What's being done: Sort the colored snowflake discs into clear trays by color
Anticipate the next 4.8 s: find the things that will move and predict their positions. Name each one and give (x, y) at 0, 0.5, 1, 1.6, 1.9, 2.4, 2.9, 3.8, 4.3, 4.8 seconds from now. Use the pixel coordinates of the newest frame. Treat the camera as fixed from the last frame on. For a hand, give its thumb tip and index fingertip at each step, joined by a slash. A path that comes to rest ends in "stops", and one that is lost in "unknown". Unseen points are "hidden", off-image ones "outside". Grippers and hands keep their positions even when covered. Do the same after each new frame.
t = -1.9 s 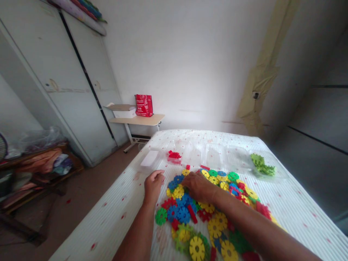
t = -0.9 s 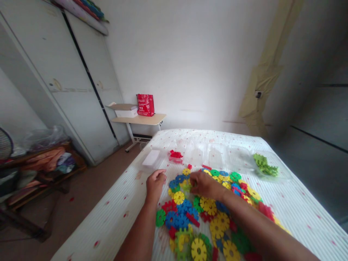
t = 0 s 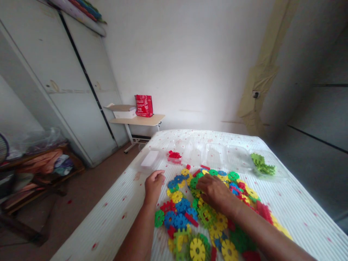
lime green square toothed piece: (207, 215) (207, 215) (207, 215) (205, 219) (204, 219) (205, 218) (204, 218) (263, 167) (261, 168) hidden
lime green square toothed piece: (197, 191) (200, 193) (205, 191) (205, 215) (205, 215) (205, 215) (204, 214) (264, 163) (262, 165) hidden
right hand: (203, 192)/(202, 194) (201, 187)/(203, 193) (211, 183)/(211, 189) (216, 226)/(215, 230) (215, 231)/(201, 209) (214, 232)/(199, 210) (213, 231)/(207, 215) (272, 172)/(262, 162) (267, 171)/(257, 164) (240, 166)/(236, 166)

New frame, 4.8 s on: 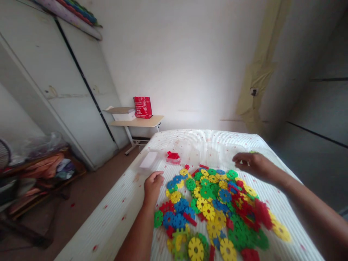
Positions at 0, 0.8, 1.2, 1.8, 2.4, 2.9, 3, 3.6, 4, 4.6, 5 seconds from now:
lime green square toothed piece: hidden hidden hidden (182, 196) (186, 194) (202, 204) stops
lime green square toothed piece: hidden hidden hidden hidden hidden (197, 260) (197, 260) (211, 231) (218, 217) (219, 201) (203, 196)
yellow snowflake disc: (196, 249) (196, 249) (196, 249) (196, 249) (196, 249) (196, 249) (196, 249) (211, 230) (220, 219) hidden hidden
right hand: (238, 164)/(234, 164) (185, 196)/(182, 199) (186, 201)/(185, 202) (182, 200)/(181, 197) (192, 191)/(188, 188) (211, 198)/(204, 194) (204, 202)/(199, 197) (198, 254)/(189, 231) (219, 229)/(212, 213) (226, 213)/(224, 202) (204, 203)/(204, 193)

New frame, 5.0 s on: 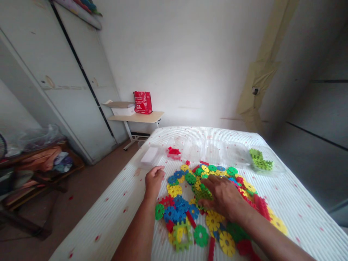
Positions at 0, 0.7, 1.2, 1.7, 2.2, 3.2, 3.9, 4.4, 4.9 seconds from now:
lime green square toothed piece: (202, 198) (204, 199) (203, 198) (201, 199) (212, 187) (260, 160) hidden hidden hidden
lime green square toothed piece: (204, 191) (204, 196) (203, 195) (201, 197) (210, 185) (259, 158) hidden hidden hidden
right hand: (205, 197)/(204, 188) (209, 208)/(201, 189) (203, 209)/(202, 194) (202, 212)/(200, 190) (218, 203)/(211, 178) (268, 168)/(252, 155) (204, 222)/(199, 219) (182, 232)/(178, 226) (200, 197)/(191, 184)

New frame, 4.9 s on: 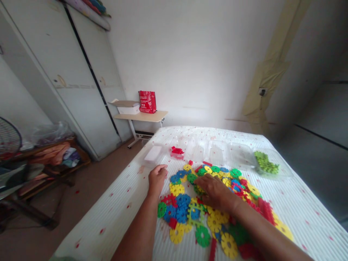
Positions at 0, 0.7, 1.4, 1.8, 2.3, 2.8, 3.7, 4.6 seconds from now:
lime green square toothed piece: hidden (201, 185) (206, 182) (205, 188) (200, 187) (201, 187) (196, 212) (194, 212)
right hand: (202, 197)/(193, 184) (205, 191)/(200, 176) (209, 185)/(204, 182) (207, 191)/(205, 186) (198, 195)/(200, 185) (203, 182)/(203, 185) (202, 225)/(193, 207) (198, 228)/(193, 201)

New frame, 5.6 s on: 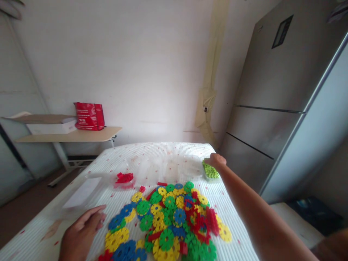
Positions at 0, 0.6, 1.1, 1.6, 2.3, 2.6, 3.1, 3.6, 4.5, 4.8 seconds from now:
pile of colored snowflake discs: (166, 224) (166, 224) (166, 224) (166, 224) (163, 239) (162, 239) (167, 234) (161, 238) (159, 234) (157, 235)
bunch of red toothed pieces: (197, 220) (197, 220) (197, 220) (197, 220) (197, 220) (188, 217) (142, 227) (127, 252) (140, 242) (122, 240)
left hand: (101, 212)/(103, 209) (102, 213)/(103, 209) (101, 212)/(103, 208) (102, 213)/(105, 208) (127, 228)/(130, 215) outside/(117, 251) outside/(118, 237) outside/(110, 234) outside/(135, 215) (125, 251)/(115, 213)
right hand: (205, 162)/(211, 159) (210, 157)/(212, 157) (209, 161)/(212, 159) (205, 167)/(201, 163) outside/(191, 240) outside/(177, 232) (149, 255)/(132, 236) (174, 216)/(167, 201) (167, 238)/(155, 210) (142, 255)/(129, 221)

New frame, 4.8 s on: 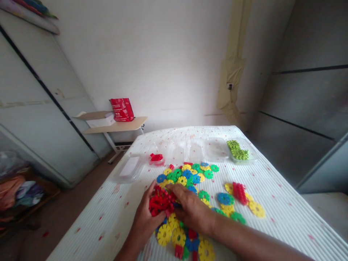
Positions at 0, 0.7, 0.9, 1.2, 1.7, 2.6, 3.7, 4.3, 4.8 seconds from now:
blue snowflake disc: hidden hidden hidden hidden hidden hidden outside (161, 221) hidden
left hand: (164, 208)/(153, 182) (156, 183)/(157, 175) (162, 176)/(162, 172) (154, 176)/(158, 176) (146, 179)/(154, 178) (145, 179)/(152, 179) outside outside/(180, 230) outside/(194, 212)
right hand: (178, 213)/(164, 188) (203, 172)/(206, 165) (197, 173)/(202, 165) (198, 175)/(201, 165) (197, 176)/(201, 166) (194, 184)/(196, 171) (203, 184)/(201, 173) (239, 215)/(231, 183) (222, 223)/(215, 193)

